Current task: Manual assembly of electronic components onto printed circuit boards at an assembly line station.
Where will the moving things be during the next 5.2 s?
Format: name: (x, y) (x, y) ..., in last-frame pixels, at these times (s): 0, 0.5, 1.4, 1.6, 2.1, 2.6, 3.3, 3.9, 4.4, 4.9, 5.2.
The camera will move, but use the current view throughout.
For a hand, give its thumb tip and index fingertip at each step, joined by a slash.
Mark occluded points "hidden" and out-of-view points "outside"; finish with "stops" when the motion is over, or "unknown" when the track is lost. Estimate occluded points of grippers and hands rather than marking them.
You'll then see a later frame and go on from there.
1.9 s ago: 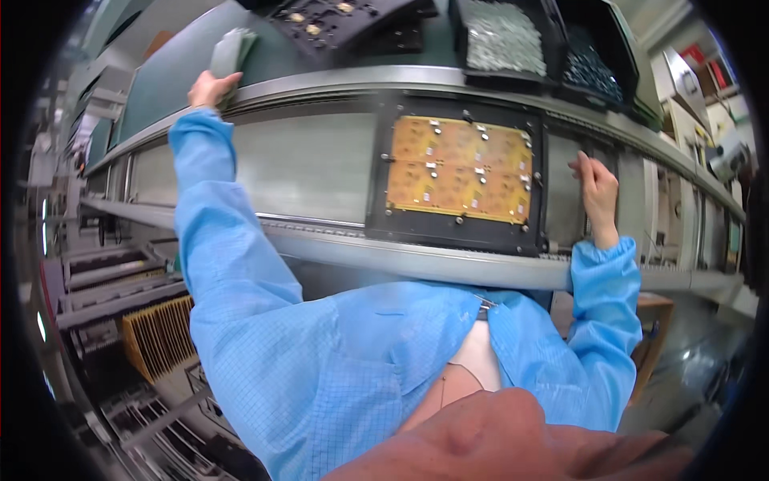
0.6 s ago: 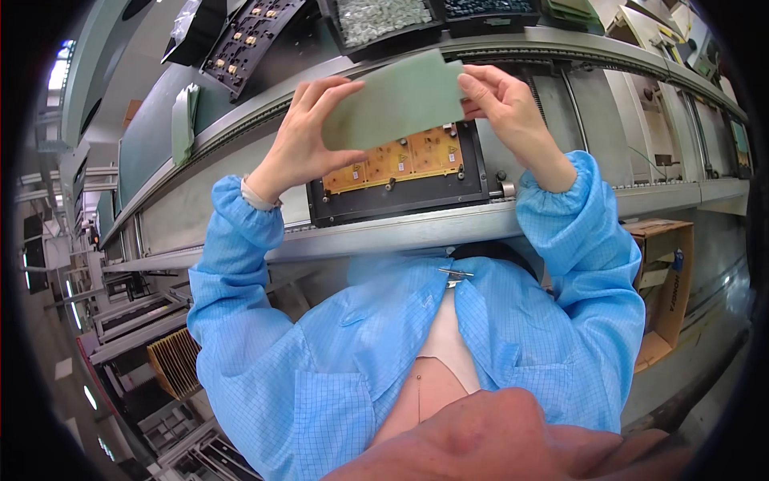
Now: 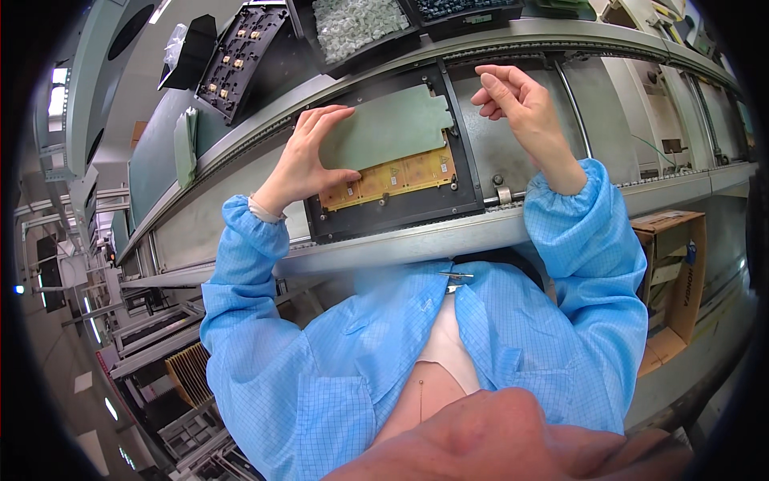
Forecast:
green cover plate: (384, 127) (386, 126) (405, 136) (406, 134) (408, 131) (389, 126) (393, 128) (385, 132) stops
left hand: (354, 176)/(354, 110) (358, 175)/(354, 111) (380, 181)/(371, 121) (382, 181)/(373, 121) (382, 169)/(378, 113) (334, 163)/(328, 156) (335, 166)/(330, 153) (346, 175)/(336, 126) (342, 178)/(337, 127) (337, 177)/(330, 129) (333, 177)/(327, 130)
right hand: (487, 77)/(476, 71) (477, 85)/(466, 82) (396, 98)/(401, 93) (400, 94)/(403, 90) (401, 102)/(402, 87) (420, 151)/(393, 93) (421, 152)/(398, 98) (489, 103)/(489, 89) (485, 112)/(486, 98) (469, 133)/(473, 125) (458, 133)/(466, 127)

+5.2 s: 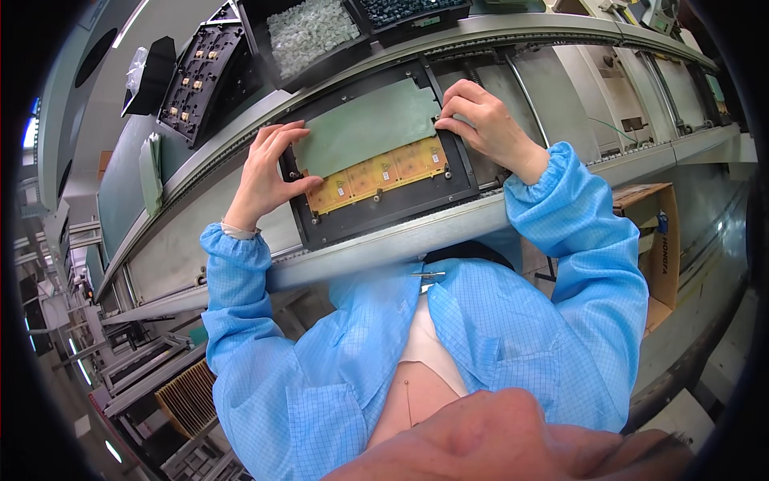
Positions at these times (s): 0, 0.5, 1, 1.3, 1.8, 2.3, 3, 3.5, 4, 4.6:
green cover plate: (367, 127) (366, 127) (385, 120) (450, 98) (550, 77) (550, 77) (550, 77) (550, 77) hidden hidden
black carrier tray with circuit board: (377, 156) (377, 156) (377, 156) (456, 126) (560, 99) (560, 99) (560, 99) (560, 99) hidden hidden
black carrier tray: (201, 82) (201, 82) (201, 82) (201, 82) (201, 82) (207, 73) (265, 225) (322, 171) (257, 330) (257, 330)
stack of black carrier trays: hidden hidden hidden hidden hidden hidden hidden hidden outside (392, 475)
left hand: (316, 180)/(307, 132) (319, 178)/(309, 131) (302, 158)/(300, 149) (370, 133)/(371, 121) (453, 93)/(456, 85) (219, 102)/(224, 96) (267, 256)/(276, 244) (307, 208)/(307, 211) (300, 367)/(287, 375) (406, 439)/(388, 453)
right hand: (441, 124)/(449, 118) (445, 122)/(453, 116) (476, 139)/(479, 140) (426, 205)/(432, 198) (421, 168)/(426, 160) (359, 148)/(364, 143) (389, 133)/(387, 118) (440, 123)/(438, 105) (399, 62)/(405, 21) (320, 357)/(315, 365)

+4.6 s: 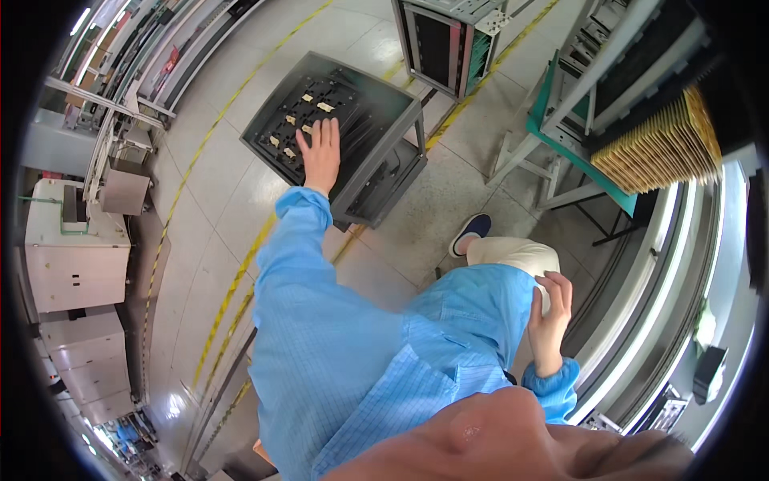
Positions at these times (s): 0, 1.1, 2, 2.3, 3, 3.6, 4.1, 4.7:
stack of black carrier trays: (306, 123) (337, 186) (657, 361) (663, 410) (662, 442) stops
stack of black carrier trays: hidden (317, 121) (317, 121) (317, 121) (317, 121) (328, 132) (326, 130) (349, 146)
left hand: (332, 148)/(334, 118) (290, 215)/(283, 208) (582, 270)/(580, 246) (657, 381)/(660, 353) (618, 332)/(636, 329) (308, 165)/(286, 164) (298, 163)/(277, 172) (295, 213)/(287, 214)
right hand: (540, 291)/(542, 281) (366, 172)/(392, 162) (642, 344)/(628, 344) (666, 417)/(651, 420) (679, 350)/(689, 344) (378, 128)/(389, 110) (371, 125)/(382, 116) (407, 146)/(414, 141)

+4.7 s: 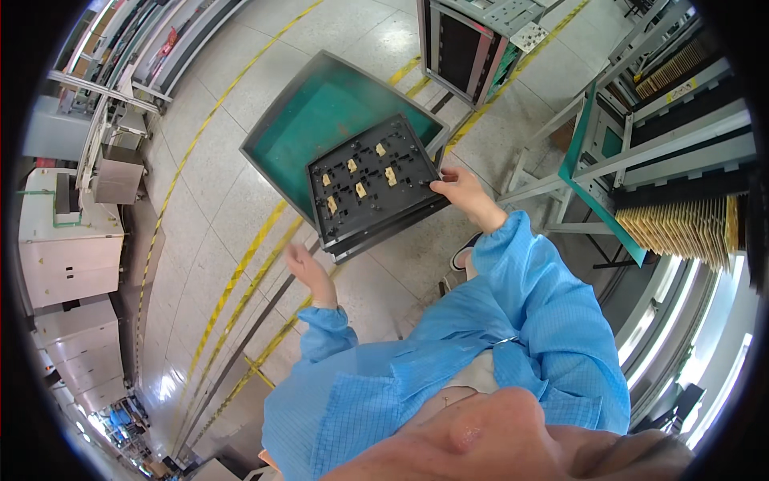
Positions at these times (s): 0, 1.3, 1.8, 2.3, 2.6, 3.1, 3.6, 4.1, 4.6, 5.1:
stack of black carrier trays: (373, 185) (624, 309) (642, 433) (663, 418) stops
yellow circuit board panel: hidden hidden hidden (720, 251) (703, 190) (619, 452) outside (555, 472) (546, 459) (544, 461)
left hand: (308, 243)/(297, 240) (514, 296)/(516, 288) (662, 381)/(654, 380) (688, 348)/(706, 338) (683, 188)/(697, 158) (598, 420)/(605, 429) outside (561, 463)/(573, 459) (550, 453)/(563, 451) (569, 434)/(578, 439)
right hand: (433, 184)/(439, 175) (623, 368)/(622, 351) (631, 453)/(626, 448) outside outside outside/(544, 479) outside outside outside (507, 464)/(508, 476)

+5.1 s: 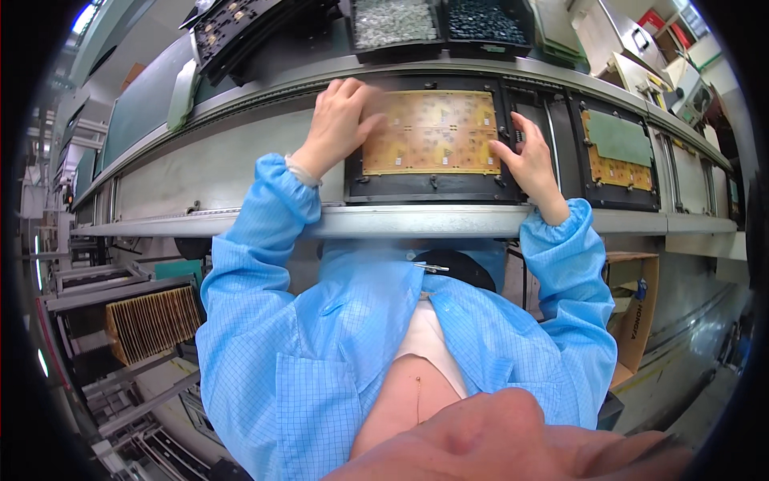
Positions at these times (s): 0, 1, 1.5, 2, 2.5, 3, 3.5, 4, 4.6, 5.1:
yellow circuit board panel: (430, 132) (403, 109) (396, 105) stops
left hand: (384, 117)/(379, 93) (359, 142)/(346, 113) (344, 132)/(335, 109) (343, 134)/(334, 113) (341, 169)/(344, 159) (338, 160)/(347, 154) (426, 173)/(412, 155) (445, 151)/(422, 161) (374, 126)/(371, 110) (354, 125)/(355, 116)
right hand: (494, 141)/(515, 111) (474, 132)/(484, 106) (488, 88)/(491, 80) (488, 88)/(489, 80) (498, 167)/(493, 149) (506, 163)/(503, 154) (478, 116)/(475, 104) (432, 72)/(437, 67) (482, 74)/(481, 68) (491, 76)/(496, 73)

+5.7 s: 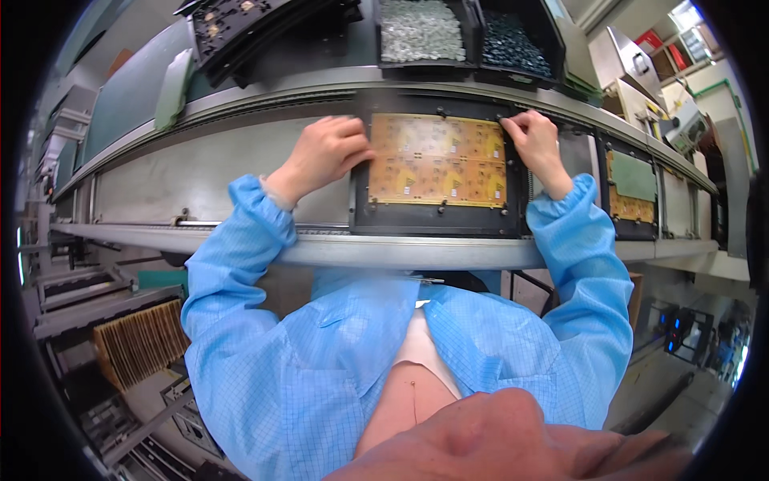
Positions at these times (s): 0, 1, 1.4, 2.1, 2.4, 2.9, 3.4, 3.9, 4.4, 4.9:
small white connectors: hidden hidden (436, 50) (416, 118) (431, 127) (446, 136) (447, 139) (457, 143) (455, 137) (451, 140)
small dark capacitors: hidden hidden hidden (498, 51) (493, 44) (492, 132) (484, 139) (492, 143) (491, 136) (486, 136)
left hand: (370, 148)/(363, 144) (414, 55)/(409, 52) (434, 59)/(428, 58) (422, 118)/(424, 113) (440, 130)/(438, 129) (446, 136)/(444, 130) (448, 139)/(445, 131) (457, 143)/(454, 140) (453, 136)/(449, 128) (452, 136)/(449, 129)
right hand: (505, 121)/(511, 122) (481, 142)/(484, 133) (510, 91)/(510, 86) (497, 49)/(495, 44) (503, 50)/(496, 44) (497, 135)/(486, 122) (489, 146)/(480, 135) (496, 148)/(489, 135) (496, 140)/(486, 130) (492, 140)/(481, 130)

